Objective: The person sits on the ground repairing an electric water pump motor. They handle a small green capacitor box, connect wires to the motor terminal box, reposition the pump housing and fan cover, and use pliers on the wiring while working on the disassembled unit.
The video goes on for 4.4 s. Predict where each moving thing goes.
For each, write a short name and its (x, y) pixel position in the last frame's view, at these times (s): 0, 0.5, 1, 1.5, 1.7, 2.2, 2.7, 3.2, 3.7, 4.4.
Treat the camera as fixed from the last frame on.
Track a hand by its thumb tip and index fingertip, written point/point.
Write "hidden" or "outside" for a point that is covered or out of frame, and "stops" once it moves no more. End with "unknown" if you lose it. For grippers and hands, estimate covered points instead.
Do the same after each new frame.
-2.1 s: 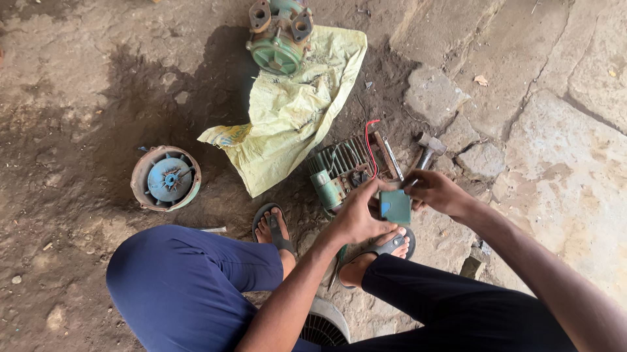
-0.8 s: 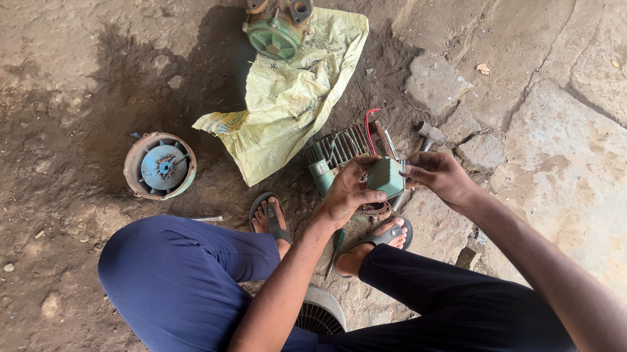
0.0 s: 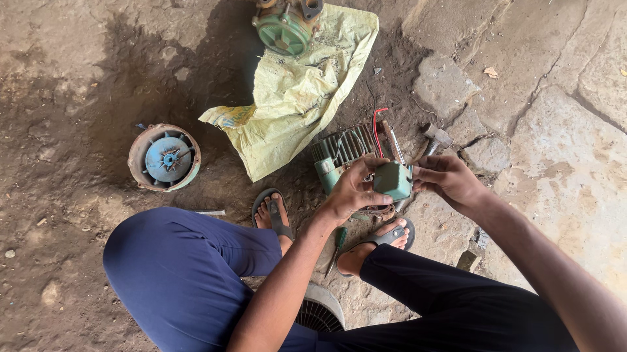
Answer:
small green box cover with blue inside: (393, 181) (393, 185) (398, 187) (401, 190) (403, 190) (397, 192) stops
left hand: (388, 203)/(388, 164) (393, 205)/(391, 167) (398, 210)/(397, 171) (399, 211)/(398, 173) (400, 210)/(399, 172) (392, 214)/(395, 177) (384, 213)/(394, 178) (385, 210)/(393, 177) (381, 210)/(394, 176) (385, 205)/(394, 176)
right hand: (416, 174)/(410, 173) (414, 168)/(405, 175) (414, 170)/(410, 165) (416, 175)/(412, 168) (416, 172)/(415, 166) (418, 182)/(412, 178) stops

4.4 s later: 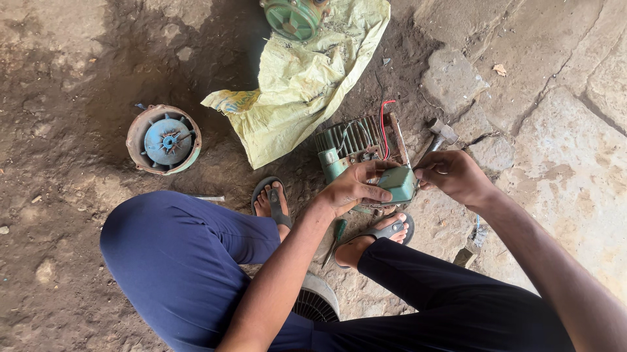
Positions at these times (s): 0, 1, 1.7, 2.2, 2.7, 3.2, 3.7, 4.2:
small green box cover with blue inside: (397, 184) (399, 185) (416, 151) (398, 156) (381, 155) (391, 161) (383, 159) (383, 156)
left hand: (388, 199)/(399, 170) (392, 197)/(401, 172) (398, 136)/(412, 137) (393, 168)/(396, 167) (375, 165)/(375, 159) (389, 176)/(385, 157) (378, 168)/(379, 165) (372, 162)/(376, 154)
right hand: (420, 178)/(416, 175) (423, 176)/(420, 176) (426, 140)/(420, 141) (448, 159)/(439, 156) (414, 166)/(406, 158) (410, 176)/(399, 163) (418, 165)/(406, 159) (405, 173)/(405, 167)

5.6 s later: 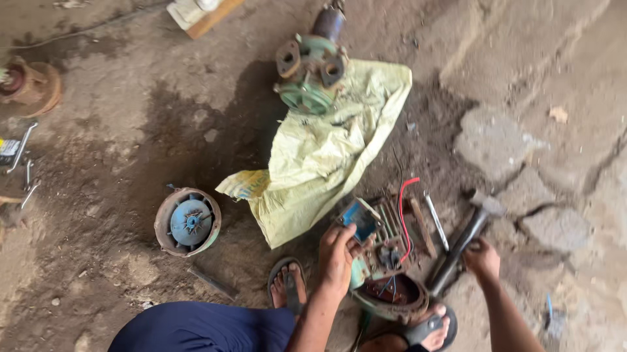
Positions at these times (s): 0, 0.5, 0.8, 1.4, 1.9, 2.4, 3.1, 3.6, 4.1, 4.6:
small green box cover with blue inside: (360, 219) (358, 209) (352, 208) (345, 217) (348, 217) (345, 220) (343, 222) stops
left hand: (351, 227)/(354, 228) (350, 214)/(350, 221) (348, 220)/(355, 218) (338, 222)/(341, 213) (342, 225)/(345, 214) (341, 221)/(345, 220) (341, 222)/(346, 221) (339, 221)/(346, 222) (335, 220)/(341, 227) (333, 222)/(338, 213)
right hand: (457, 238)/(466, 233) (478, 221)/(484, 224) (533, 186)/(540, 180) (434, 245)/(426, 241) (405, 235)/(404, 238) (409, 235)/(405, 234) (417, 233)/(405, 232) (408, 239)/(402, 228) (402, 239)/(391, 226) (397, 239)/(401, 234)

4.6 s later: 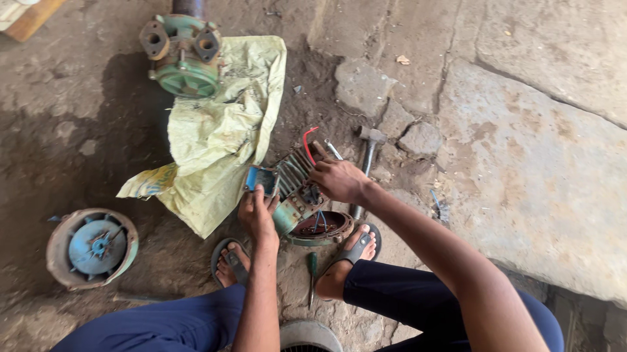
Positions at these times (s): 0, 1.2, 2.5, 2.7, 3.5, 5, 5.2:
small green box cover with blue inside: (262, 181) (261, 181) (263, 179) (263, 179) (273, 180) (360, 214) (355, 212)
left hand: (256, 186)/(258, 178) (259, 180)/(267, 186) (261, 183)/(267, 188) (262, 184)/(269, 187) (287, 186)/(268, 170) (336, 204)/(338, 198) (335, 201)/(336, 195)
right hand: (315, 183)/(317, 179) (324, 180)/(323, 178) (334, 170)/(316, 172) (328, 174)/(315, 178) (284, 179)/(274, 172) (340, 201)/(344, 192) (338, 197)/(342, 188)

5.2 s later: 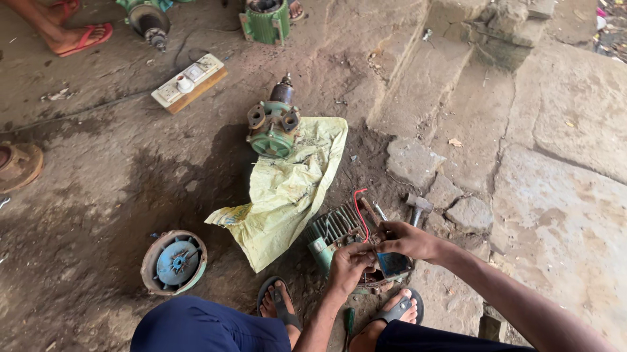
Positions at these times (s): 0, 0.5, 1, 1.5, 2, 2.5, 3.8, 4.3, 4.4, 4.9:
small green box cover with blue inside: (392, 261) (385, 266) (378, 259) (378, 255) (325, 326) stops
left hand: (375, 252)/(377, 247) (365, 263)/(372, 255) (368, 251)/(369, 245) (361, 247)/(366, 243) (333, 237)/(341, 229) (357, 239)/(371, 234) (316, 224)/(321, 226) (336, 242)/(322, 230) stops
right hand: (380, 251)/(384, 244) (389, 258)/(381, 244) (394, 247)/(388, 248) (392, 243)/(387, 241) (358, 293)/(352, 286) (374, 262)/(368, 253) (375, 237)/(370, 239) (365, 257)/(365, 257) stops

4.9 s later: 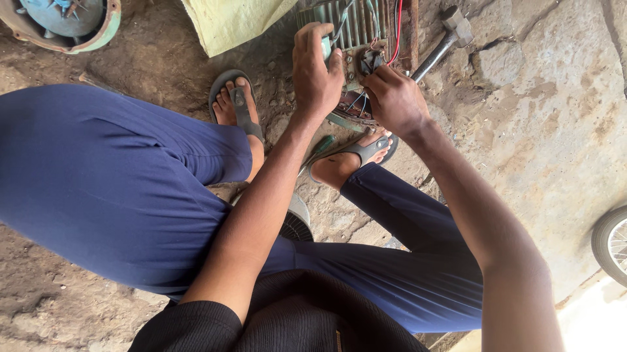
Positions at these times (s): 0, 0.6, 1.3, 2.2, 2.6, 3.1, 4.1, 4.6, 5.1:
green-handled screwdriver: (317, 152) (317, 152) (317, 152) (317, 152) (317, 152) (317, 152) (317, 152) (323, 152) (333, 147)
left hand: (339, 51)/(329, 26) (338, 53)/(330, 28) (339, 53)/(330, 29) (338, 53)/(329, 28) (336, 54)/(327, 32) (332, 55)/(323, 29) (324, 139)/(311, 130) (327, 150)/(314, 139) (352, 135)/(343, 125)
right hand: (365, 86)/(368, 86) (361, 88)/(369, 86) (363, 88)/(369, 85) (357, 88)/(369, 88) (353, 94)/(368, 89) (350, 96)/(360, 86) (321, 97)/(350, 85) (326, 97)/(350, 93) (369, 83)/(377, 75)

